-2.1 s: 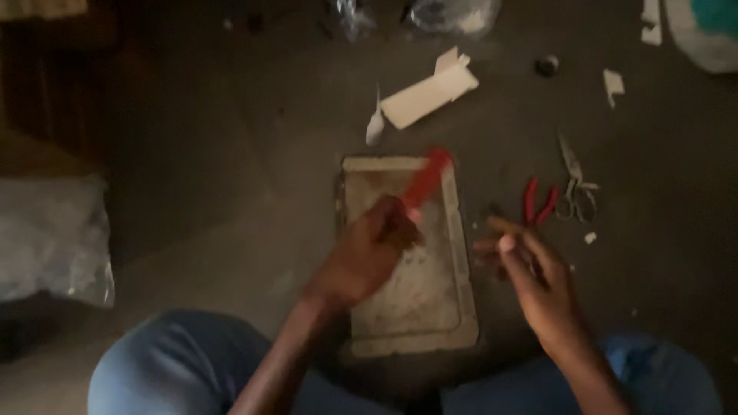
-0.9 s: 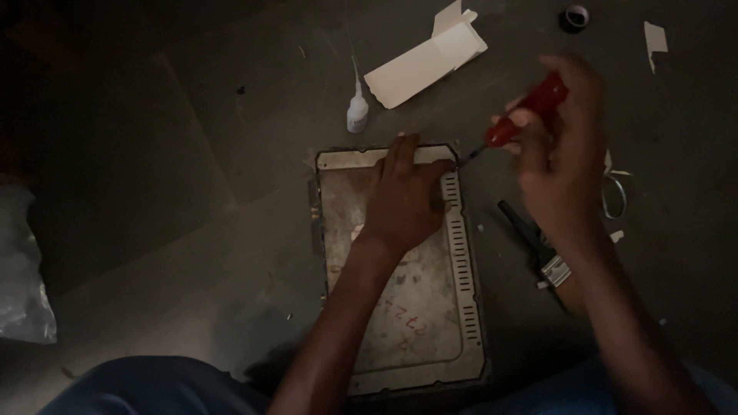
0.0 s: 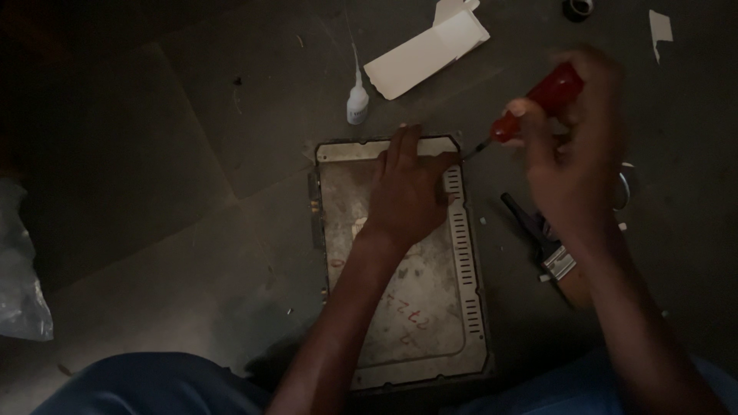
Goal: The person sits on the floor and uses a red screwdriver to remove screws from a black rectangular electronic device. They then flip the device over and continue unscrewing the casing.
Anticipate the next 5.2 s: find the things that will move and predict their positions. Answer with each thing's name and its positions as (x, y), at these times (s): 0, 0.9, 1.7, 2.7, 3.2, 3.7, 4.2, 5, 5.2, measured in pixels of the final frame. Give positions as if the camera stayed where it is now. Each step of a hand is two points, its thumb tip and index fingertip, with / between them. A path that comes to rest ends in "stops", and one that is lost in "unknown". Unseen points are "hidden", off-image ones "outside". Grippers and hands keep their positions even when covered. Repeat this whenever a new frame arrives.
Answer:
red-handled screwdriver: (525, 115) (515, 124) (498, 114) (514, 122) (507, 130) (503, 125) (500, 115) (506, 119) (516, 123)
left hand: (448, 199)/(456, 156) (444, 196)/(455, 157) (446, 196)/(452, 157) (443, 195)/(451, 159) (446, 193)/(455, 154) (488, 152)/(498, 123) (497, 141)/(494, 104) (509, 135)/(521, 103) (515, 140)/(516, 112)
right hand: (520, 114)/(562, 65) (505, 112)/(524, 86) (545, 63)/(509, 103) (598, 32)/(555, 99) (579, 27)/(555, 103) (525, 51)/(504, 114) (521, 80)/(502, 59) (523, 89)/(505, 64) (581, 47)/(539, 102)

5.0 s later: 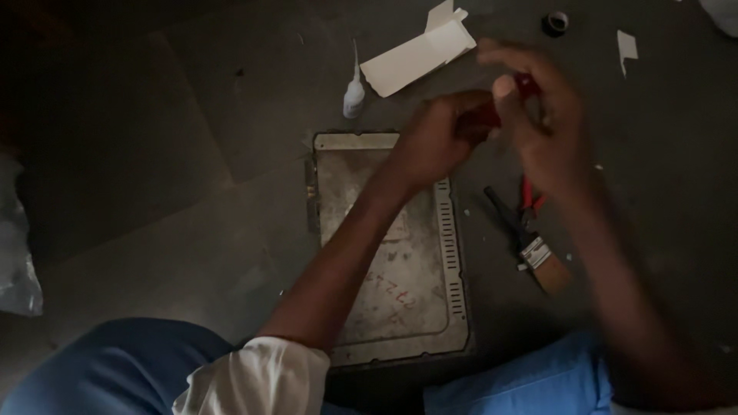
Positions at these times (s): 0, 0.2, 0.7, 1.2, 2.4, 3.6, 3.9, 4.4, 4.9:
red-handled screwdriver: (489, 113) (497, 117) (494, 117) (489, 115) (473, 113) (489, 96) (488, 104) (527, 86) (572, 80)
left hand: (491, 130)/(502, 101) (496, 134)/(498, 109) (493, 139)/(492, 110) (482, 138)/(485, 116) (484, 138)/(475, 114) (435, 156)/(443, 148) (435, 157)/(439, 152) (437, 154)/(439, 144) (452, 216)/(466, 188)
right hand: (503, 82)/(488, 62) (552, 50)/(517, 98) (556, 50)/(519, 102) (536, 56)/(519, 134) (494, 60)/(487, 106) (470, 108)/(487, 46) (465, 118)/(467, 57) (544, 71)/(540, 48) (630, 83)/(628, 63)

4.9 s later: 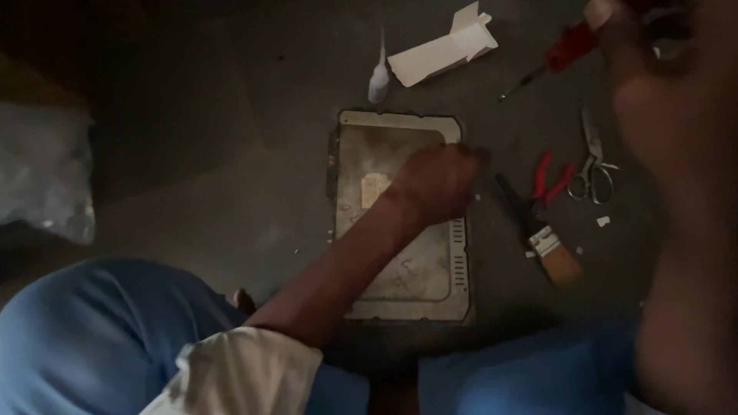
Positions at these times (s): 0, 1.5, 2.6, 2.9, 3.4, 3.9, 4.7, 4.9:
red-handled screwdriver: (570, 47) (376, 53) (349, 65) (349, 72) (341, 68) (351, 63) (345, 52) (359, 62)
left hand: (461, 194)/(476, 168) (332, 164)/(323, 165) (349, 108)/(357, 93) (345, 109)/(354, 102) (351, 133)/(344, 116) (359, 115)/(362, 80) (358, 71)/(365, 52) (361, 85)/(356, 67)
right hand: (621, 49)/(619, 30) (384, 20)/(400, 3) (307, 29)/(319, 24) outside/(329, 38) outside/(370, 57) outside/(347, 23) (331, 27)/(322, 22) outside/(359, 25)

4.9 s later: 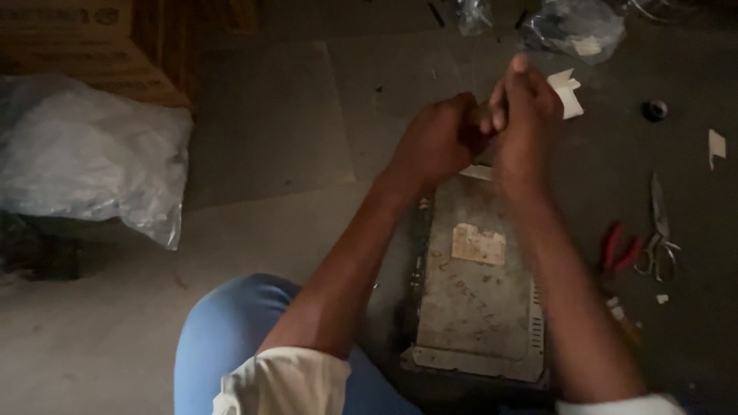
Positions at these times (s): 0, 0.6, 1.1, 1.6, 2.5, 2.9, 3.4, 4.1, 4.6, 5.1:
red-handled screwdriver: (487, 124) (470, 140) (473, 125) (473, 118) (476, 127) (561, 175) (599, 286) (660, 336) (655, 393) (662, 406)
left hand: (476, 142)/(472, 124) (477, 153)/(467, 136) (473, 141)/(464, 121) (477, 137)/(471, 122) (432, 171)/(439, 155) (440, 157)/(436, 148) (397, 189)/(390, 181) (410, 174)/(397, 164) (492, 362)/(504, 329) outside/(489, 377)
right hand: (524, 59)/(504, 96) (509, 64)/(495, 127) (457, 107)/(467, 76) (464, 102)/(472, 66) (474, 114)/(489, 85) (587, 158)/(613, 123) (625, 281)/(647, 258) (649, 338)/(725, 316) (643, 393)/(716, 381) (652, 402)/(732, 396)

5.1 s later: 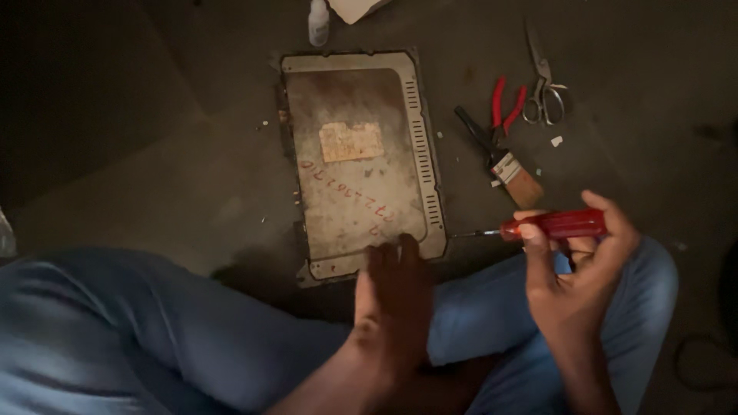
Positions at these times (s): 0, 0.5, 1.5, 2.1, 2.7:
red-handled screwdriver: (535, 227) (544, 214) (342, 248) (340, 253) (304, 293)
left hand: (412, 304)/(404, 265) (425, 330)/(409, 288) (365, 313)/(346, 277) (378, 320)/(349, 282) (346, 316)/(353, 285)
right hand: (528, 227)/(587, 192) (568, 204)/(609, 191) (340, 254)/(357, 210) (340, 258)/(358, 214) (289, 315)/(292, 295)

